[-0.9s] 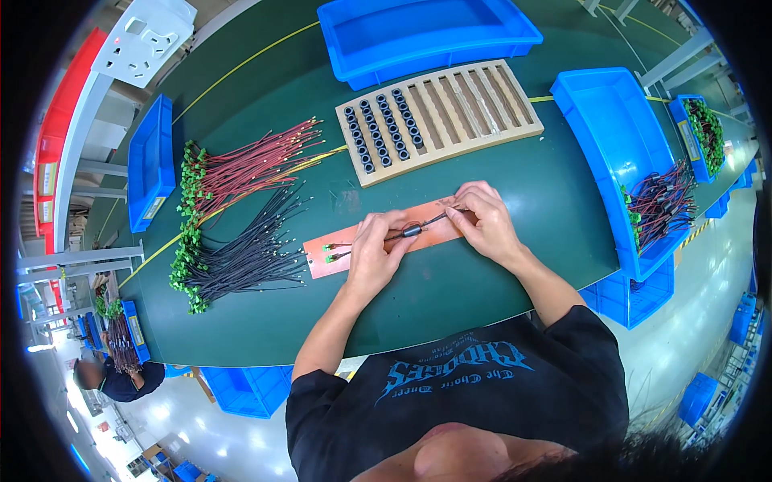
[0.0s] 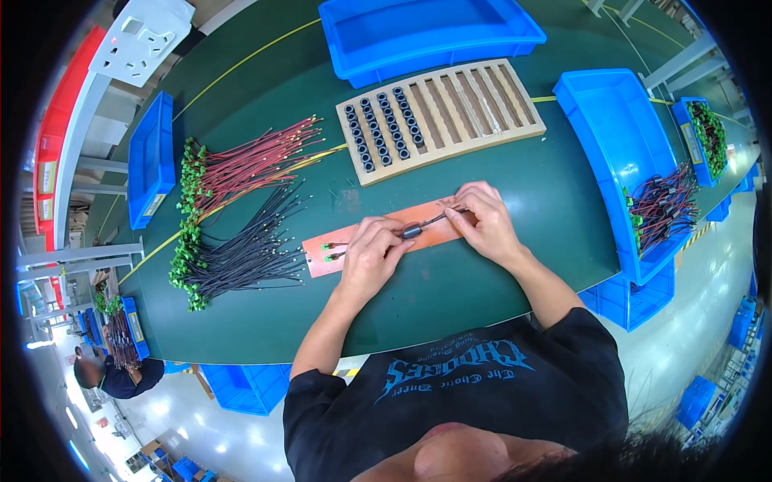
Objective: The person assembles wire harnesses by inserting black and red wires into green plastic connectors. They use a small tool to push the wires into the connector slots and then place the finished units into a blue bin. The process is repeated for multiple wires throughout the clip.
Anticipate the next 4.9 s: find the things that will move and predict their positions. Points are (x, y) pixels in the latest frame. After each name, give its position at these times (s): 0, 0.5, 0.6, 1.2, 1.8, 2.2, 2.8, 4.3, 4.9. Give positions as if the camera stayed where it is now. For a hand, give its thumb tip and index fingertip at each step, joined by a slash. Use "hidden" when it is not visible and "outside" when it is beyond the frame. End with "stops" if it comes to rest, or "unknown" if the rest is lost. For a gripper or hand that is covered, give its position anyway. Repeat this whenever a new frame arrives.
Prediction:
red and black wire harness with green connectors and ferrite ring: (410, 231) (410, 231) (412, 230) (415, 230) (412, 231) (418, 236) (411, 228) (401, 238) (389, 260)
left hand: (407, 244)/(401, 237) (411, 238)/(399, 221) (413, 236)/(399, 221) (420, 235)/(408, 219) (449, 221)/(447, 216) (452, 215)/(454, 212) (411, 236)/(409, 223) (408, 245)/(415, 221) (407, 268)/(416, 264)
right hand: (451, 213)/(458, 210) (453, 211)/(461, 210) (456, 211)/(463, 210) (459, 210)/(469, 210) (458, 212)/(472, 214) (463, 212)/(475, 214) (459, 200)/(471, 204) (427, 226)/(412, 214) (429, 233)/(416, 264)

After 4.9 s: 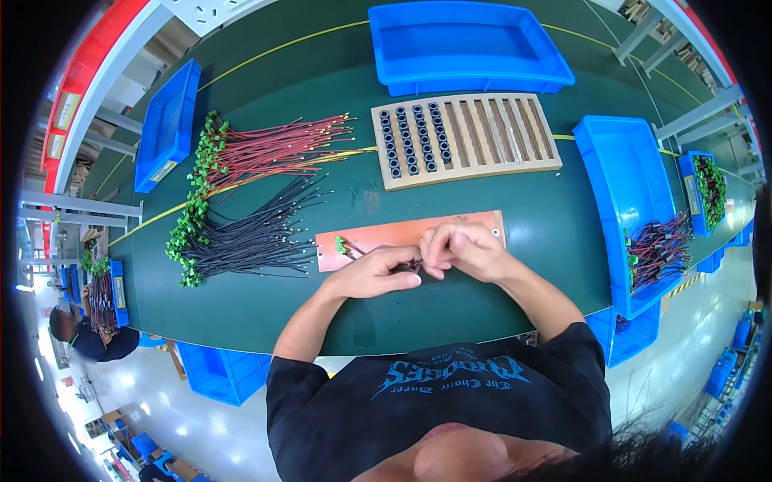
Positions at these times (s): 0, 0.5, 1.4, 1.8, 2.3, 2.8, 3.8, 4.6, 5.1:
red and black wire harness with green connectors and ferrite ring: (405, 264) (420, 286) (416, 266) (430, 268) (440, 278) (442, 288) (439, 280) (455, 270) (700, 263)
left hand: (419, 275)/(426, 272) (434, 304)/(421, 293) (419, 276)/(426, 255) (429, 277)/(442, 267) (439, 283)/(451, 272) (442, 298)/(453, 282) (432, 272)/(453, 269) (435, 292)/(450, 278) (441, 294)/(445, 278)
right hand: (453, 242)/(432, 270) (461, 292)/(479, 300) (458, 207)/(445, 206) (466, 195)/(452, 207) (466, 210)/(461, 226) (467, 218)/(459, 234) (459, 222)/(451, 230) (463, 242)/(456, 259) (712, 249)/(703, 252)

